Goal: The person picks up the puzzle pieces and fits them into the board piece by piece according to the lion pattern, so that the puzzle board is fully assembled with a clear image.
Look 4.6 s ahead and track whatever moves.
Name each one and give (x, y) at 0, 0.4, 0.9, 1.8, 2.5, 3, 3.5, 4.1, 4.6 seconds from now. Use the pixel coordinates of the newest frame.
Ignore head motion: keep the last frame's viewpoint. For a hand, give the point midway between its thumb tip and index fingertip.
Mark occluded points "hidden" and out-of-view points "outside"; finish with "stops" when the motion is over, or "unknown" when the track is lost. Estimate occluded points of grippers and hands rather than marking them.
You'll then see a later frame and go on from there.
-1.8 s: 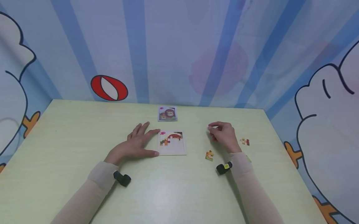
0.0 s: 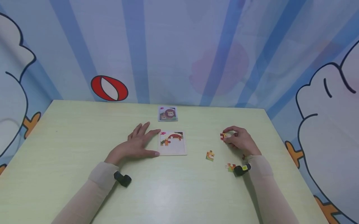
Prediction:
red and orange puzzle piece (lion mane): (224, 136) (224, 136) (223, 135) (213, 134) (191, 134) (181, 137) (173, 140) (171, 141) (171, 142)
right hand: (219, 134) (220, 133) (220, 133) (210, 131) (190, 131) (179, 134) (174, 136) stops

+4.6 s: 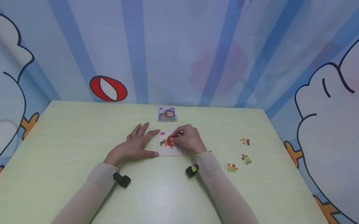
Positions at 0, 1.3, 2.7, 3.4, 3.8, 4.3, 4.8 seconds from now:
right hand: (172, 137) (181, 130) (222, 129) (235, 131) (238, 133) (241, 137) (241, 139)

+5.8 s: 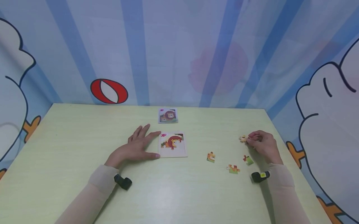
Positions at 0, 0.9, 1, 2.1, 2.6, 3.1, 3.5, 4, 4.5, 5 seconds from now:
yellow and red puzzle piece (lion face): (244, 139) (235, 137) (232, 136) (207, 134) (198, 135) (191, 135) (186, 137) (180, 141) stops
right hand: (242, 136) (233, 133) (231, 133) (207, 130) (199, 131) (192, 131) (187, 132) (182, 136) stops

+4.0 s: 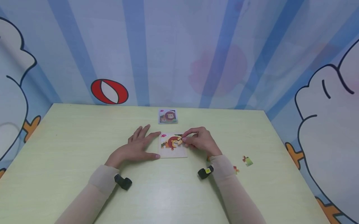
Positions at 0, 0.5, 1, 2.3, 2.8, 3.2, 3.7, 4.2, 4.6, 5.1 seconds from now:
right hand: (182, 136) (180, 138) (180, 139) (180, 138) (190, 135) (198, 138) (205, 145) (208, 153) stops

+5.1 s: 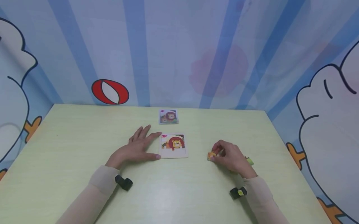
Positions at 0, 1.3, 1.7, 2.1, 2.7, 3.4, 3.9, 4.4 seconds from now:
orange and green corner puzzle piece (lion cub): (212, 156) (177, 145) (167, 147) (166, 150) stops
right hand: (209, 151) (178, 140) (168, 141) (167, 144) (167, 145) (168, 145) (168, 144) (179, 138)

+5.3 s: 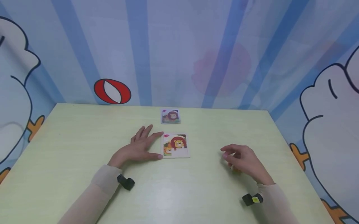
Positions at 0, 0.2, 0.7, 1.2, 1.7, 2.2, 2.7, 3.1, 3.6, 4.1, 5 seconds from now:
orange, red and green edge puzzle piece: (236, 170) (236, 170) (236, 170) (235, 169) (222, 157) (206, 149) (188, 150) (180, 149) (176, 150) stops
right hand: (218, 150) (225, 157) (233, 166) (231, 164) (220, 152) (205, 146) (187, 144) (180, 144) (177, 146) stops

